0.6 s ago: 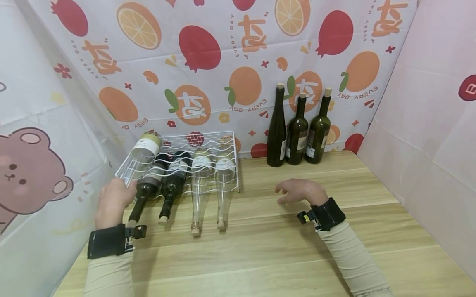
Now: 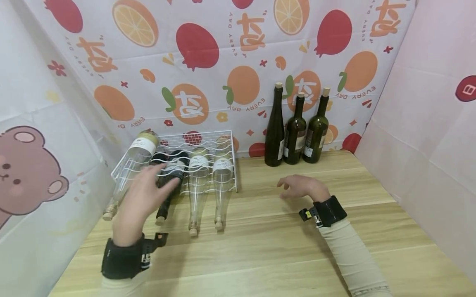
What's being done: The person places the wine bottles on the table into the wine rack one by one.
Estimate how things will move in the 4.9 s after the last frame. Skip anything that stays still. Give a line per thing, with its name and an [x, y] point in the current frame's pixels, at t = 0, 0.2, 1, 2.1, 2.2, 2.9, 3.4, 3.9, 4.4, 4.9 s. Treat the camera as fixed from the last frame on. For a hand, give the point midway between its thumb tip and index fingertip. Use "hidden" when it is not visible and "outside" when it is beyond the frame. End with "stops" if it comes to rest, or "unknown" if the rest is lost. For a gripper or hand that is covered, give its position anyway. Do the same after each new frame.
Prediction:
tall slender dark green wine bottle: [275, 134] [275, 134] [275, 134] [272, 135] [272, 135] [266, 144] [263, 163] [256, 181] [249, 195] [247, 201]
left hand: [160, 173] [192, 187] [225, 220] stops
right hand: [266, 192] [271, 185] [266, 156] [261, 148] [261, 148] [260, 159] [261, 170] [261, 186] [258, 198] [256, 202]

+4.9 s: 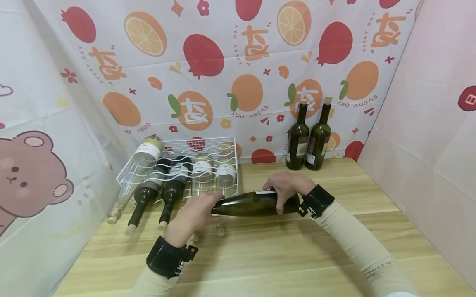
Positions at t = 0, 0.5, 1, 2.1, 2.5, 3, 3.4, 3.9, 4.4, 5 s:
tall slender dark green wine bottle: [249, 205] [249, 206] [244, 203] [226, 190] [221, 186] [216, 182] [208, 176] [187, 169] [175, 164] [165, 161]
left hand: [211, 211] [210, 217] [206, 213] [189, 201] [183, 196] [179, 194] [171, 192] [152, 188] [142, 183] [135, 187]
right hand: [258, 207] [258, 209] [253, 201] [268, 196] [267, 201] stops

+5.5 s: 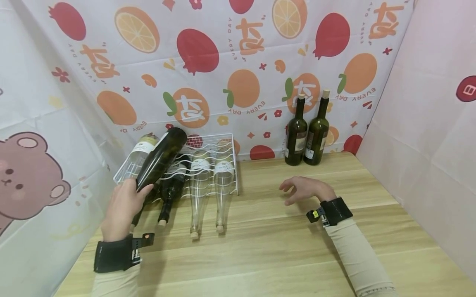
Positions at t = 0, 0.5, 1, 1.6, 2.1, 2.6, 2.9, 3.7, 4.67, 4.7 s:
left hand: [131, 191] [137, 192] [141, 191] [138, 189] [139, 199] stops

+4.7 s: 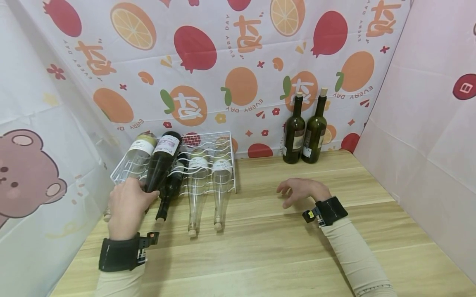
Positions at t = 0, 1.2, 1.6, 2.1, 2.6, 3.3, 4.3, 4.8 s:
green wine bottle with brown and cream label: [294, 134] [294, 134] [294, 134] [294, 134] [294, 134] [290, 135] [286, 136] [280, 137]
left hand: [138, 197] [162, 179] [187, 194] [201, 201] [202, 206] [200, 205] stops
right hand: [267, 200] [271, 193] [274, 189] [279, 174] [278, 158] [281, 152] [276, 148] [270, 150]

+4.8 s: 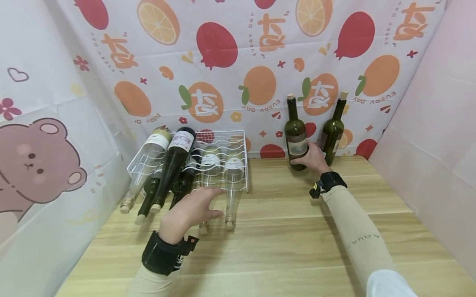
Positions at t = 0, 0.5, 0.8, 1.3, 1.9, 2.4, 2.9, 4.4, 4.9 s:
green wine bottle with brown and cream label: [296, 139] [280, 153] [274, 163] [268, 180] [259, 194] [258, 196] [256, 197] [231, 172] [215, 162]
left hand: [212, 204] [214, 201] [216, 201] [219, 194] [221, 198] [223, 208] [219, 210] [187, 192] [178, 185]
right hand: [284, 151] [280, 161] [280, 168] [276, 179] [268, 188] [266, 189] [264, 191] [276, 196] [277, 196]

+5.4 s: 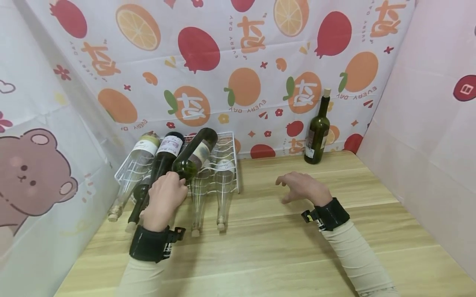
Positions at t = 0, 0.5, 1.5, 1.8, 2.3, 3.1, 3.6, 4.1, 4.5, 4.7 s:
left hand: [167, 186] [173, 184] [176, 184] [178, 179] [176, 178] [176, 182] stops

